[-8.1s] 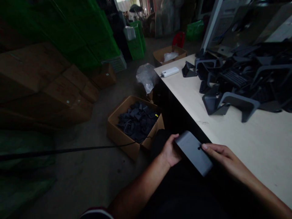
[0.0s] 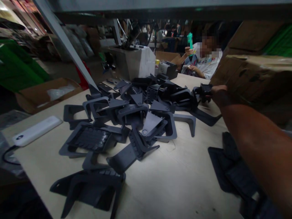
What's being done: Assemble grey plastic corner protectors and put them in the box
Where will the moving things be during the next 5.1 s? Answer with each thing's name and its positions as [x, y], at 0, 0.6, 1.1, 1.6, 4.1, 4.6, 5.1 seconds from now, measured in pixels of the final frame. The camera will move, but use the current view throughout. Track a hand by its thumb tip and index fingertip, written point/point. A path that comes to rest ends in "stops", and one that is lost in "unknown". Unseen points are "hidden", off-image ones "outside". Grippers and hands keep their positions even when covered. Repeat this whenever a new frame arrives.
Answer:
ribbed grey corner protector base: hidden hidden [217, 138] [230, 153] hidden hidden hidden
grey corner protector base: hidden hidden hidden hidden [227, 147] [169, 176] [170, 186]

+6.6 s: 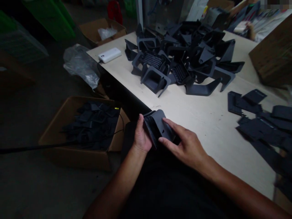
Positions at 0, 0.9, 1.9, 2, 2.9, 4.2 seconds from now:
ribbed grey corner protector base: [150, 129] [146, 125] [147, 132] [146, 131] [155, 134] [146, 138]
grey cover plate with keyhole: [162, 125] [155, 126] [150, 132] [150, 131] [157, 136] [147, 140]
left hand: [140, 113]/[157, 112] [142, 115]/[157, 115] [141, 114]/[143, 118] [141, 113]/[142, 118] [140, 111]/[146, 114] [136, 114]/[150, 120]
right hand: [163, 140]/[164, 119] [153, 142]/[155, 122] [153, 134]/[153, 130] [151, 134]/[152, 131] [165, 127]/[168, 137] [152, 149]/[155, 149]

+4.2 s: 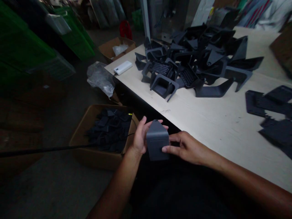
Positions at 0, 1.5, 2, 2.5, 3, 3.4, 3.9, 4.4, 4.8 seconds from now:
ribbed grey corner protector base: [157, 140] [130, 132] [124, 136] [136, 150] [140, 147] [155, 144] [154, 138] [164, 147] [141, 126]
grey cover plate with keyhole: [158, 142] [132, 132] [124, 138] [137, 151] [141, 148] [157, 143] [155, 138] [166, 148] [142, 125]
left hand: [147, 118]/[160, 123] [121, 121]/[120, 121] [116, 125]/[115, 123] [127, 136]/[126, 135] [128, 132]/[129, 131] [147, 130]/[150, 128] [145, 124]/[148, 123] [148, 129]/[152, 134] [129, 126]/[134, 127]
right hand: [163, 151]/[166, 151] [147, 113]/[150, 118] [152, 106]/[154, 112] [149, 105]/[152, 112] [152, 150]/[152, 151] [163, 152]/[155, 146] [163, 137]/[156, 137] [161, 137]/[162, 143] [166, 122]/[163, 118]

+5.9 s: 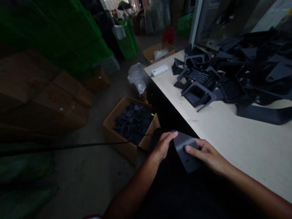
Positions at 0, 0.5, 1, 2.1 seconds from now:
ribbed grey corner protector base: [186, 150] [139, 113] hidden hidden
grey cover plate with keyhole: [188, 151] [139, 110] hidden hidden
left hand: [176, 132]/[177, 137] [128, 121]/[135, 120] [161, 133]/[169, 132] [139, 147]/[142, 147]
right hand: [185, 149]/[181, 149] [190, 138]/[186, 134] [192, 133]/[187, 133] [188, 129]/[191, 118]

